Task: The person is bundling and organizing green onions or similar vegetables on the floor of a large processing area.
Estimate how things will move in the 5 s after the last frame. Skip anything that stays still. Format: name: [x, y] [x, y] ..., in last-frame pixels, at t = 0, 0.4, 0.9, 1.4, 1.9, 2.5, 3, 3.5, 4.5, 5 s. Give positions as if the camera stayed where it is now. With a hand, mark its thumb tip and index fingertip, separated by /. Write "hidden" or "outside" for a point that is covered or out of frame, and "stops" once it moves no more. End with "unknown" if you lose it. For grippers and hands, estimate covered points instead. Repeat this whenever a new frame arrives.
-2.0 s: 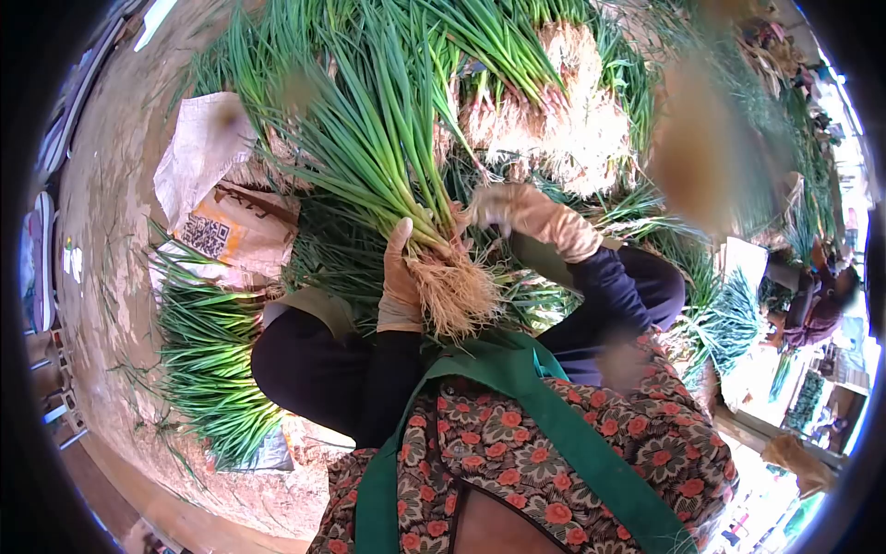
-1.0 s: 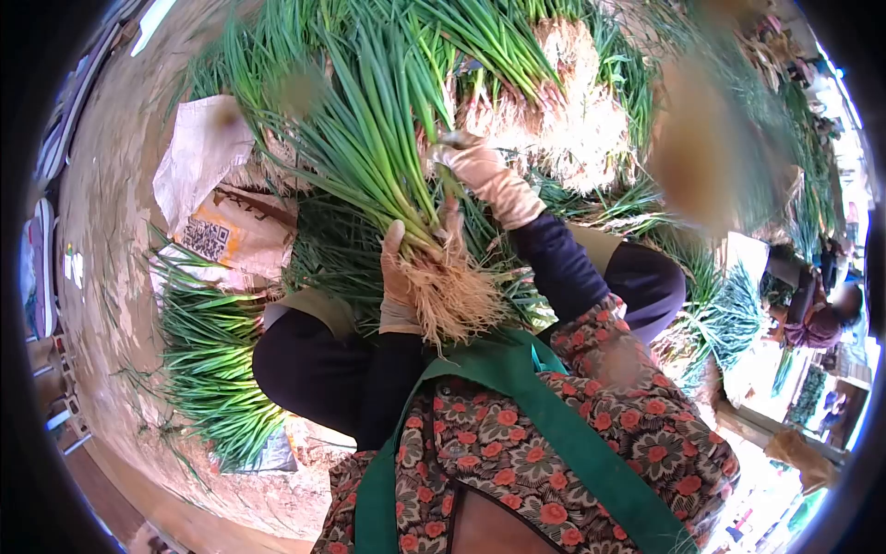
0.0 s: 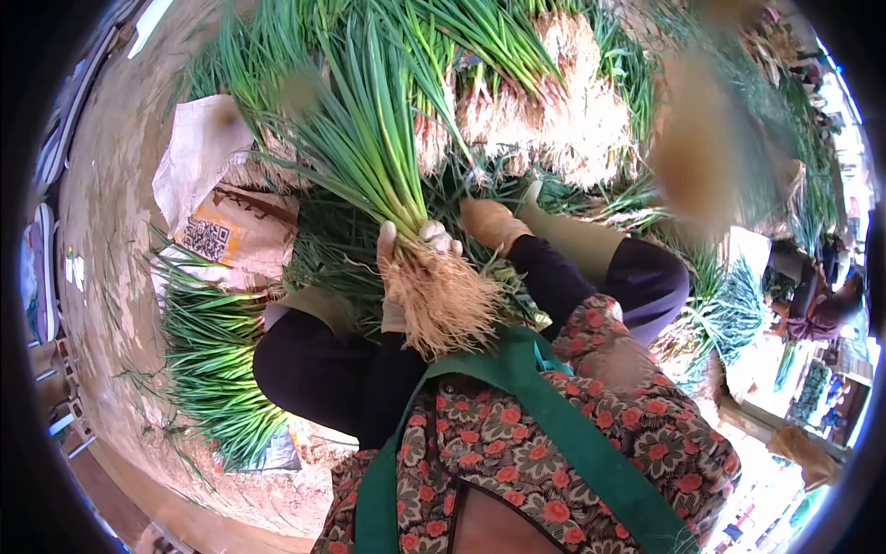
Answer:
large bunch of green onions: [383, 177] [388, 171] [384, 171] [387, 165] [389, 168] [385, 167] [385, 169] [375, 174] [365, 170] [389, 164]
left hand: [391, 223]/[431, 231] [415, 214]/[439, 211] [391, 219]/[440, 191] [410, 212]/[438, 200] [398, 215]/[440, 204] [394, 216]/[440, 192] [407, 214]/[444, 195] [375, 222]/[427, 191] [377, 209]/[426, 188] [407, 213]/[449, 193]
right hand: [453, 213]/[462, 207] [432, 173]/[445, 166] [469, 163]/[476, 160] [498, 236]/[489, 223] [432, 169]/[425, 180] [524, 105]/[528, 91] [459, 182]/[452, 183] [479, 203]/[484, 197] [438, 148]/[440, 141] [437, 163]/[429, 174]

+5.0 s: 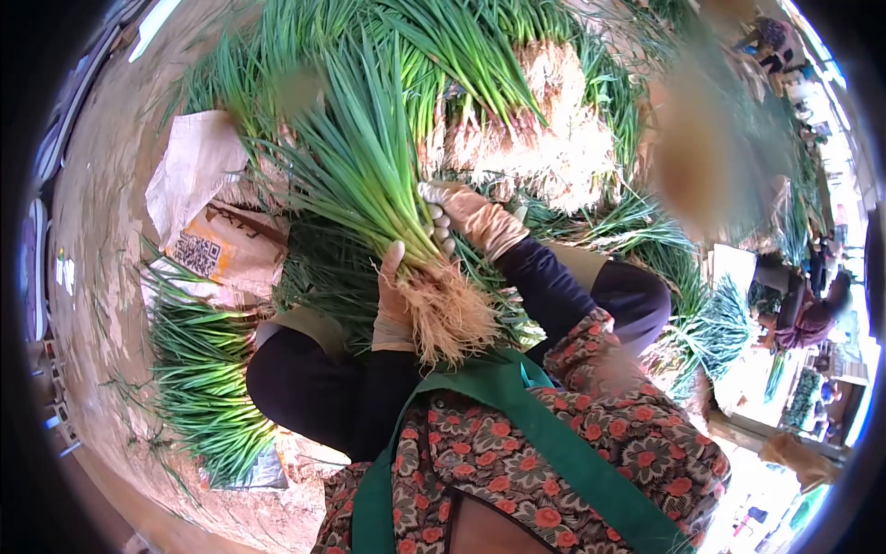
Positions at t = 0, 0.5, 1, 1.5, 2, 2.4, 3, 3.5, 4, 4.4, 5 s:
large bunch of green onions: [381, 191] [380, 192] [378, 199] [369, 200] [364, 190] [371, 196] [353, 204] [357, 196] [368, 196] [382, 200] [394, 198]
left hand: [398, 239]/[437, 221] [383, 240]/[438, 213] [394, 239]/[439, 230] [362, 255]/[413, 234] [379, 241]/[435, 219] [389, 239]/[439, 223] [343, 261]/[400, 228] [359, 248]/[421, 226] [361, 247]/[432, 220] [371, 242]/[429, 214] [402, 242]/[433, 221]
right hand: [426, 190]/[418, 201] [536, 128]/[535, 127] [467, 244]/[456, 230] [434, 227]/[441, 219] [497, 125]/[500, 122] [465, 203]/[459, 200] [464, 257]/[467, 245] [445, 191]/[448, 183] [480, 153]/[486, 137] [460, 251]/[446, 246] [446, 188]/[447, 189]

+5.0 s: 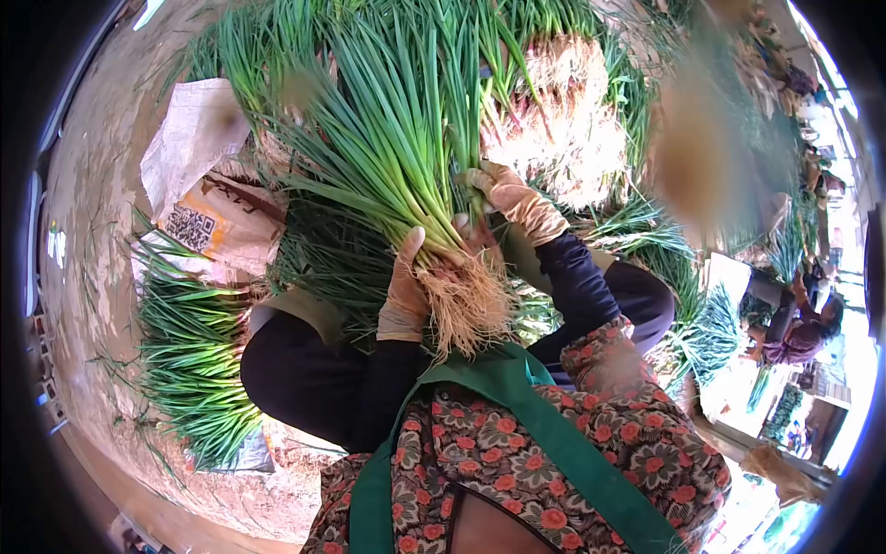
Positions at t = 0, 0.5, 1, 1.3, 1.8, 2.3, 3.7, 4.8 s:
large bunch of green onions: [410, 180] [401, 183] [409, 185] [409, 178] [369, 185] [401, 183] [355, 185] [368, 194]
left hand: [421, 229]/[452, 208] [401, 232]/[453, 215] [419, 230]/[462, 215] [425, 232]/[454, 219] [352, 243]/[420, 190] [382, 229]/[446, 199] [355, 256]/[384, 227] [374, 236]/[419, 204]
right hand: [463, 174]/[462, 176] [491, 158]/[487, 155] [460, 192]/[452, 178] [453, 193]/[457, 180] [491, 170]/[496, 156] [476, 273]/[460, 258] [435, 295]/[434, 285] [468, 217]/[468, 211]

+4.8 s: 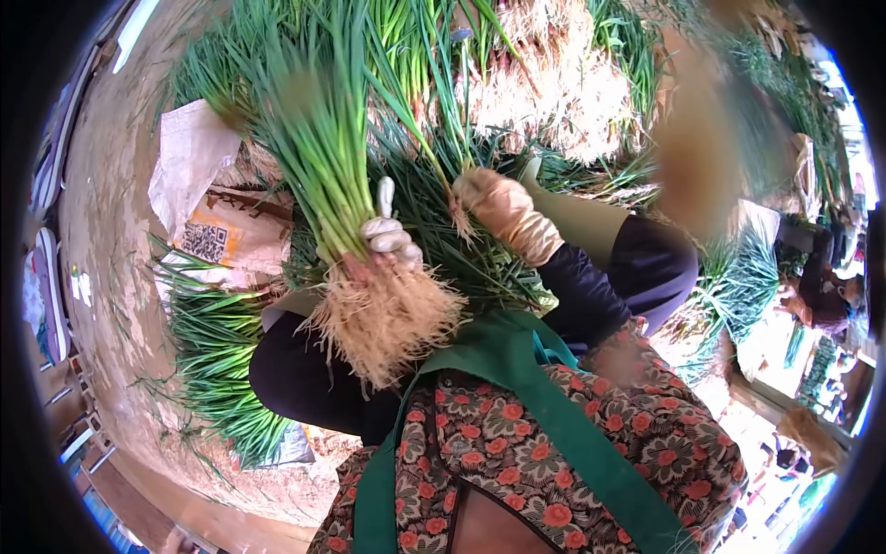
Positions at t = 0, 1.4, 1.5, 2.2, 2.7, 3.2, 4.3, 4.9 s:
large bunch of green onions: [332, 187] [355, 174] [359, 178] [338, 191] [249, 213] [135, 287] [138, 391] [202, 389]
left hand: [346, 227]/[386, 187] [336, 241]/[397, 201] [345, 247]/[402, 207] [370, 228]/[392, 208] [299, 245]/[332, 202] [174, 400]/[183, 346] [230, 495]/[221, 448] [253, 505]/[245, 465]
right hand: [457, 188]/[459, 182] [666, 138]/[671, 128] [617, 141]/[617, 125] [439, 269]/[426, 252] [484, 333]/[462, 322] [281, 381]/[235, 212] [248, 408]/[225, 399] [350, 331]/[308, 285]

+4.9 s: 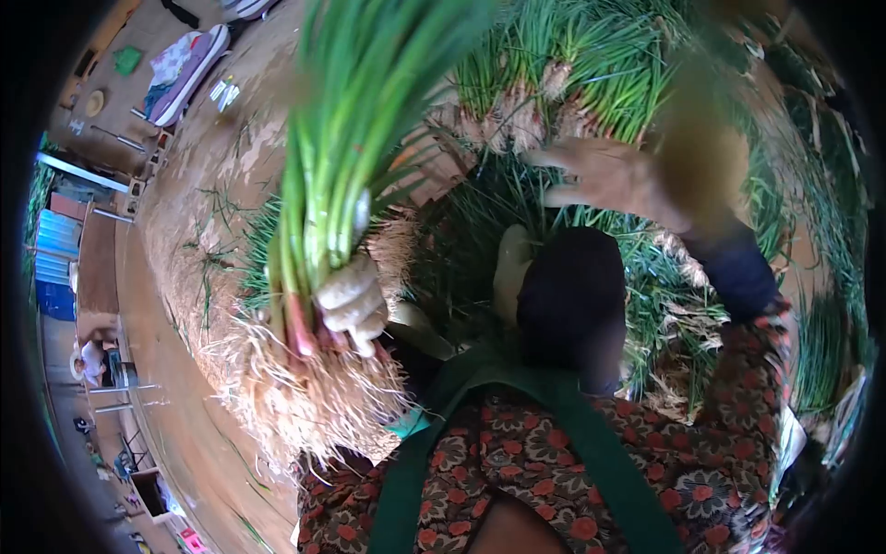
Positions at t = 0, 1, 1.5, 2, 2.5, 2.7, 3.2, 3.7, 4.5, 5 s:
large bunch of green onions: [330, 194] [233, 206] [330, 262] [329, 268] [347, 266] stops
few loose green onions: [336, 162] [336, 162] [336, 162] [336, 162] [343, 160] [348, 158] [345, 157] [284, 193] hidden hidden
left hand: [290, 292]/[323, 260] [212, 222]/[229, 213] [340, 281]/[341, 281] [339, 292]/[327, 288] [319, 293]/[299, 296] [319, 297]/[302, 299] [325, 308]/[310, 308] [322, 301]/[317, 299] [326, 270]/[313, 255] [311, 268]/[303, 250]
right hand: [569, 208]/[549, 170] [359, 190]/[356, 173] [346, 238]/[350, 234] [338, 260]/[339, 251] [374, 173]/[378, 165] [381, 169]/[382, 160] [373, 170]/[373, 169] [328, 191]/[325, 193] [353, 279]/[355, 275] [521, 110]/[522, 106]

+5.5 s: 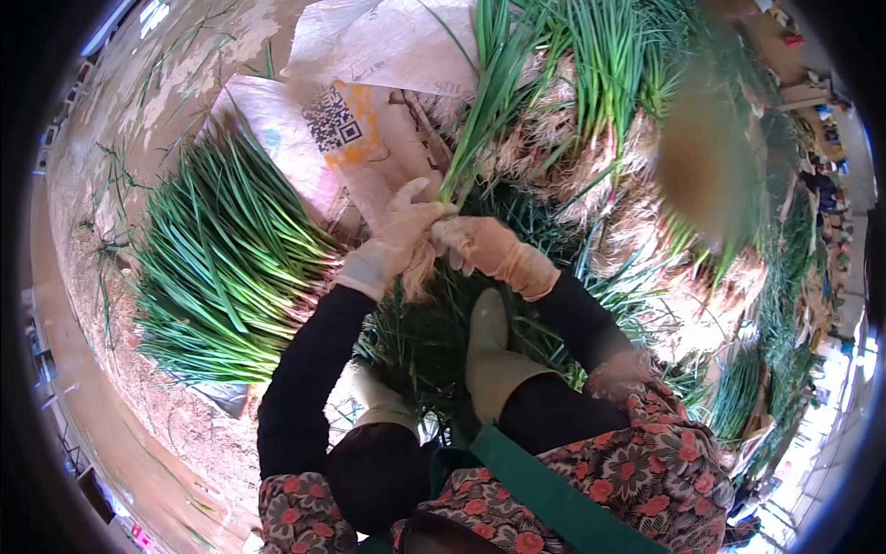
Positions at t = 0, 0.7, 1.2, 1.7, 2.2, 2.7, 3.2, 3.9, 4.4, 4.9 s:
small bunch of green onions: [464, 159] [363, 166] [388, 203] [348, 197] [367, 185] [446, 161] [450, 172] [418, 178] [390, 196] [363, 207]
left hand: [435, 206]/[423, 186] [364, 200]/[367, 193] [394, 241]/[408, 251] [359, 223]/[377, 230] [382, 215]/[383, 204] [460, 182]/[474, 169] [463, 212]/[461, 207] [440, 208]/[453, 196] [407, 228]/[415, 229] [380, 243]/[388, 249]
right hand: [451, 223]/[448, 218] [455, 260]/[471, 275] [417, 219]/[405, 221] [397, 254]/[404, 261] [394, 210]/[394, 215] [599, 145]/[613, 133] [486, 198]/[486, 199] [565, 124]/[586, 122] [457, 220]/[467, 215] [390, 226]/[405, 224]

